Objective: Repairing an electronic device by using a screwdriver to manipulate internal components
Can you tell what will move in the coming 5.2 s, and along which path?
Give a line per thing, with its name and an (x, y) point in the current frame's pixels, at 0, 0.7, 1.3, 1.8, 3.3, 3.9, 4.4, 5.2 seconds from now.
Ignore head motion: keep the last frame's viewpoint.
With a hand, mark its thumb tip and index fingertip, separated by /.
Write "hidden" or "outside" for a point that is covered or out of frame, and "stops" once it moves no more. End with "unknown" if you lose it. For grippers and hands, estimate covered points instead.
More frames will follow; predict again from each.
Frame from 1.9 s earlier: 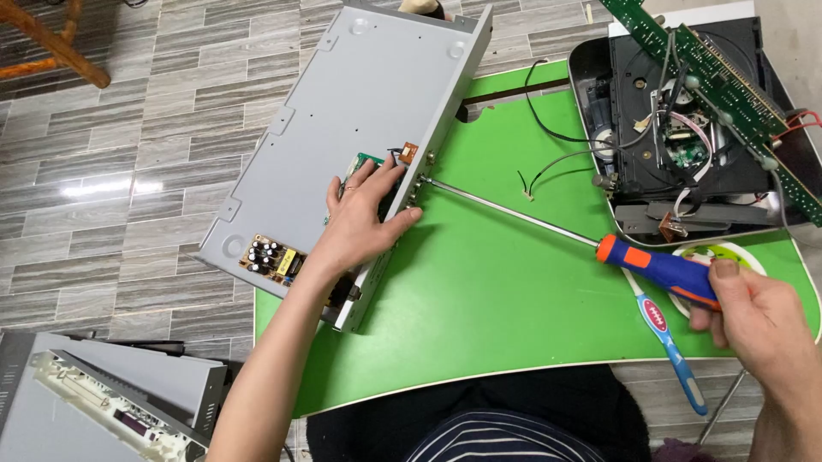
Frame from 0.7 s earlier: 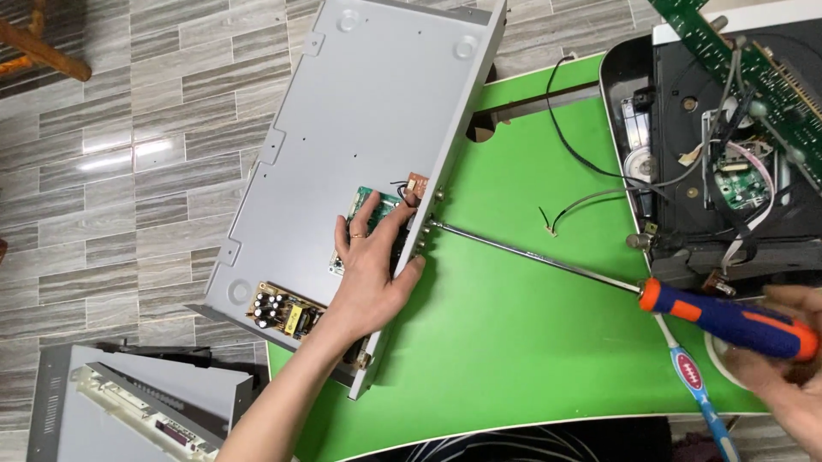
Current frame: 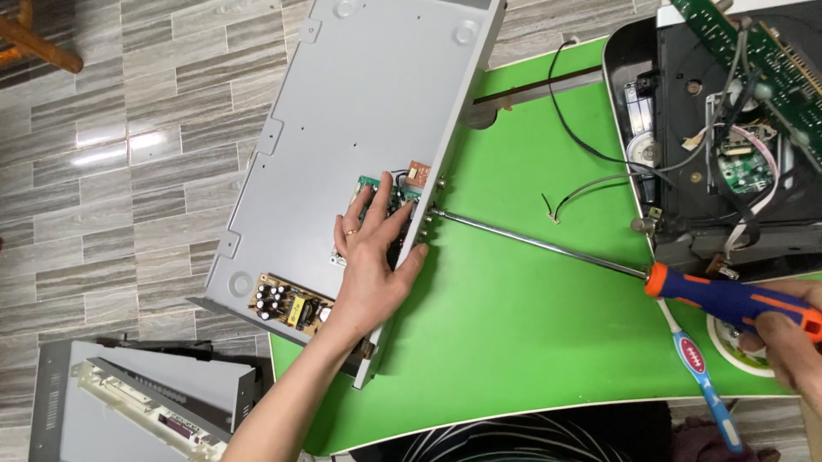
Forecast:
blue and orange screwdriver: (656, 280) (639, 314) (617, 327) (610, 324) stops
open gray metal chassis with circuit boards: (349, 177) (366, 195) (367, 197) (366, 197) (361, 201) stops
left hand: (421, 255)/(414, 207) (412, 271)/(418, 218) stops
right hand: (769, 321)/(762, 290) (713, 403)/(771, 333) (712, 382)/(693, 365) (695, 363)/(676, 373) (685, 381)/(677, 354) stops

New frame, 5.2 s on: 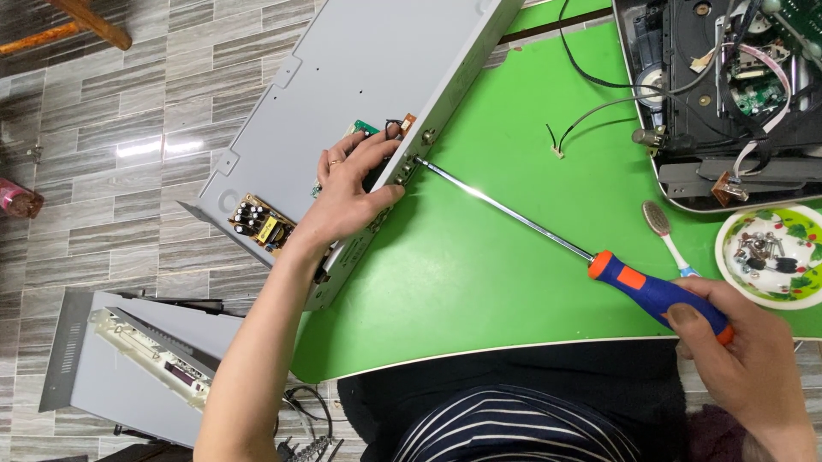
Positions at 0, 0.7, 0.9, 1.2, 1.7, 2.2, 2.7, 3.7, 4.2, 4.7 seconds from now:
blue and orange screwdriver: (600, 264) (599, 264) (599, 265) (598, 264) (602, 256) (595, 261) (597, 258) (608, 239) (598, 253) (607, 242)
left hand: (397, 198)/(402, 147) (397, 197)/(402, 148) (395, 196)/(403, 146) (396, 197)/(402, 147) (394, 198)/(403, 146) (395, 196)/(402, 146) (395, 196)/(402, 148) (395, 193)/(401, 146) (396, 195)/(399, 142) (387, 199)/(373, 141)
right hand: (677, 316)/(673, 291) (678, 314)/(674, 291) (677, 314)/(674, 291) (678, 312)/(671, 290) (704, 284)/(676, 288) (646, 321)/(676, 283) (645, 315)/(706, 259) (694, 313)/(746, 259) (721, 300)/(702, 278) (686, 319)/(732, 275)

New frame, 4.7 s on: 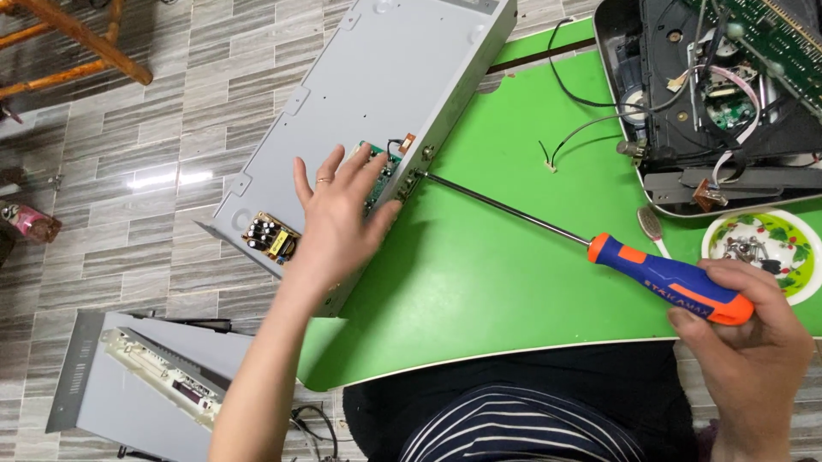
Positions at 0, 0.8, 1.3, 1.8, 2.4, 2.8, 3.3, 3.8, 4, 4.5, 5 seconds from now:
blue and orange screwdriver: (597, 248) (597, 261) (593, 273) (593, 273) (591, 271) (598, 277) (601, 279) (601, 281) (603, 281) (705, 284) (792, 290)
left hand: (393, 208)/(381, 156) (588, 259)/(603, 240) (584, 265)/(604, 247) (588, 271)/(601, 259) (593, 273)/(619, 257) (502, 229)/(513, 206) (415, 179)/(408, 169) (422, 167)/(414, 154) (423, 167)/(416, 136) (556, 238)/(558, 241) (718, 259)/(730, 245)
right hand: (674, 319)/(713, 275) (697, 323)/(691, 289) (668, 329)/(669, 287) (682, 325)/(663, 288) (667, 347)/(673, 299) (670, 346)/(679, 298) (675, 347)/(684, 302) (677, 350)/(685, 308) (682, 348)/(688, 310) (817, 391)/outside outside

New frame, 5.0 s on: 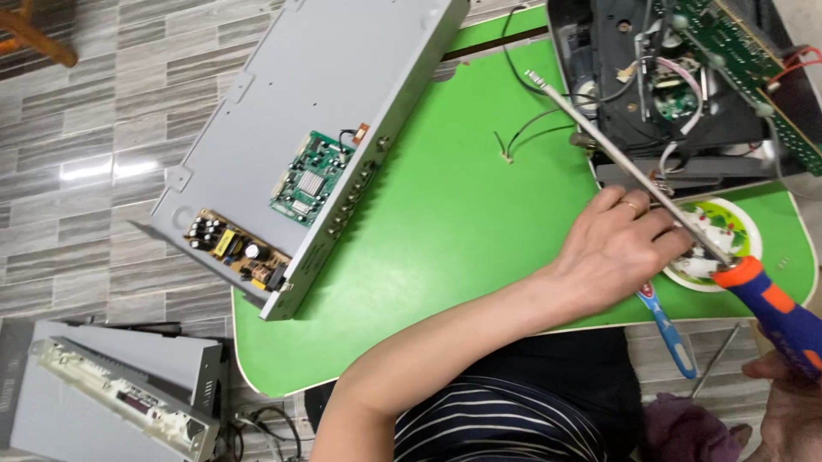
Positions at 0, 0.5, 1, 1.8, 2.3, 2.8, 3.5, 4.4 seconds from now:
blue and orange screwdriver: (735, 271) (648, 273) (549, 269) (554, 270) (548, 268) stops
left hand: (670, 245)/(681, 232) (453, 234)/(452, 217) (378, 198)/(363, 130) (365, 200)/(365, 159) stops
right hand: outside/(792, 333) (701, 373)/(673, 296) (579, 333)/(590, 279) (585, 327)/(592, 281) (581, 324)/(585, 277) stops

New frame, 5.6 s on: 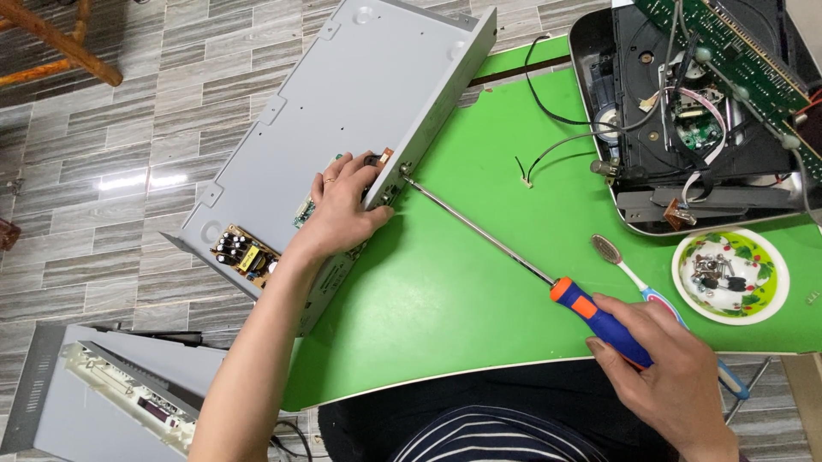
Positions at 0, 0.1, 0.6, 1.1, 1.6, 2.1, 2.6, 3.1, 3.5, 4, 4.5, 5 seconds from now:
left hand: (384, 219)/(386, 178) (385, 218)/(385, 178) (384, 218)/(385, 175) (385, 218)/(385, 177) (384, 217)/(385, 178) (385, 218)/(384, 176) (384, 217)/(385, 178) (385, 216)/(385, 176) (427, 240)/(430, 213) (422, 201)/(423, 186) (434, 202)/(422, 177) (433, 203)/(417, 175)

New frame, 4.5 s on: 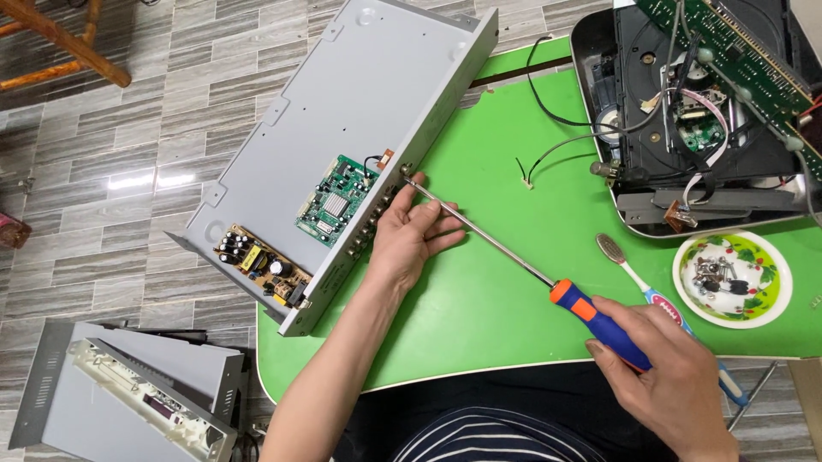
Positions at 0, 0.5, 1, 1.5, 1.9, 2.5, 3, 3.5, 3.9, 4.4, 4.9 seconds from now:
blue and orange screwdriver: (560, 291) (558, 291) (558, 291) (562, 283) (565, 276) (554, 285) (564, 270) (565, 268) (575, 259) stops
left hand: (433, 203)/(422, 177) (432, 203)/(417, 175) (431, 203)/(421, 176) (380, 199)/(363, 173) (393, 197)/(381, 196) (393, 194)/(387, 189) (390, 197)/(385, 194) (391, 197)/(383, 196) (391, 195)/(383, 193) stops
right hand: (591, 350)/(597, 302) (590, 348)/(596, 301) (588, 349)/(595, 300) (625, 334)/(636, 301) (659, 322)/(635, 300) (589, 358)/(656, 328) (683, 321)/(656, 295) (692, 336)/(666, 287) (637, 330)/(664, 275) (661, 315)/(661, 281) (706, 315)/(675, 273)

